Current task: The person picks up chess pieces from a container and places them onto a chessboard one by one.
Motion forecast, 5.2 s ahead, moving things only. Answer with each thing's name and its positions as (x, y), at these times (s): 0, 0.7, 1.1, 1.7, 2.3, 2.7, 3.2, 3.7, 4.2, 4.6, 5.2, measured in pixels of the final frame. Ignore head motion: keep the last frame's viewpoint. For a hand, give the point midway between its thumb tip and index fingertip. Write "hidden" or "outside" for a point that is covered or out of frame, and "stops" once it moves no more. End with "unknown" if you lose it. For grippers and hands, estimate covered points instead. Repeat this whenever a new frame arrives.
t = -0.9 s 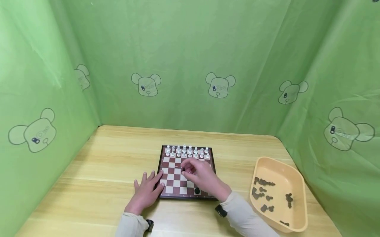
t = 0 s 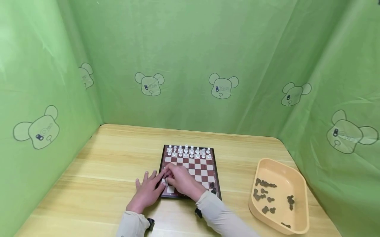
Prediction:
right hand: (175, 175) (173, 177) (173, 177) (173, 177) (207, 165) (260, 161) (279, 178) (280, 189) (270, 192) (269, 193) (268, 188)

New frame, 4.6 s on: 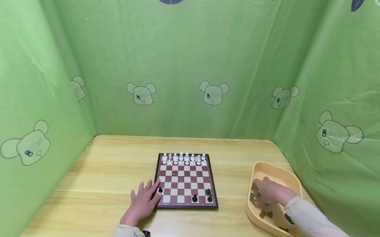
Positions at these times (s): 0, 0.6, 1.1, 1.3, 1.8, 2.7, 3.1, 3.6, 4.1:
tall black chess king: (265, 189) hidden hidden hidden (263, 182) (258, 170) (243, 164) (235, 157) (237, 148)
right hand: (264, 196) (264, 191) (263, 189) (263, 188) (269, 182) (264, 175) (247, 166) (244, 158) (245, 148)

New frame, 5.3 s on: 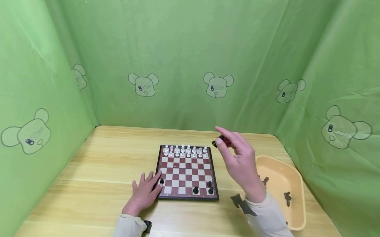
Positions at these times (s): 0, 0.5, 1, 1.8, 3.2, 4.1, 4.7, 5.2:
tall black chess king: (218, 141) (203, 148) (194, 160) (190, 171) (190, 186) stops
right hand: (225, 135) (211, 146) (203, 159) (197, 169) (196, 183) (202, 180) (251, 164) (266, 175)

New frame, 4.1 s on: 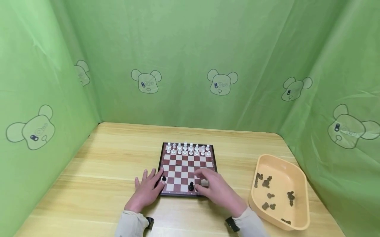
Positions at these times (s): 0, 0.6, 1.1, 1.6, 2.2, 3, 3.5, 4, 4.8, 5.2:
black chess pawn: (271, 196) hidden hidden hidden hidden (268, 188) (268, 175) (262, 167) (253, 159) (242, 155)
right hand: (204, 178) (254, 163) (269, 174) (266, 190) (267, 199) (272, 186) (276, 170) (269, 164) (265, 157) (253, 153)

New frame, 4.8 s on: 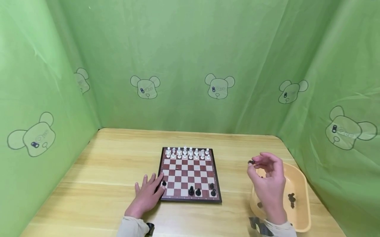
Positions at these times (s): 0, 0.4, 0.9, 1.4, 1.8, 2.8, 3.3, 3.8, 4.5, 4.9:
black chess pawn: (252, 162) (241, 158) (240, 146) (226, 142) (217, 152) (206, 173) (206, 178) (205, 183) stops
right hand: (264, 159) (251, 155) (253, 146) (238, 142) (228, 151) (215, 169) (213, 174) (213, 178) (213, 180) (212, 181)

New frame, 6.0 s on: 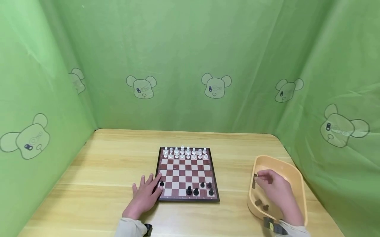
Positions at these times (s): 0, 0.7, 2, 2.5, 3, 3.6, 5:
black chess knight: (258, 203) hidden (260, 188) (260, 178) (260, 173) (248, 170) (218, 172)
right hand: (264, 175) (262, 196) (265, 187) (266, 175) (267, 170) (255, 168) (228, 173)

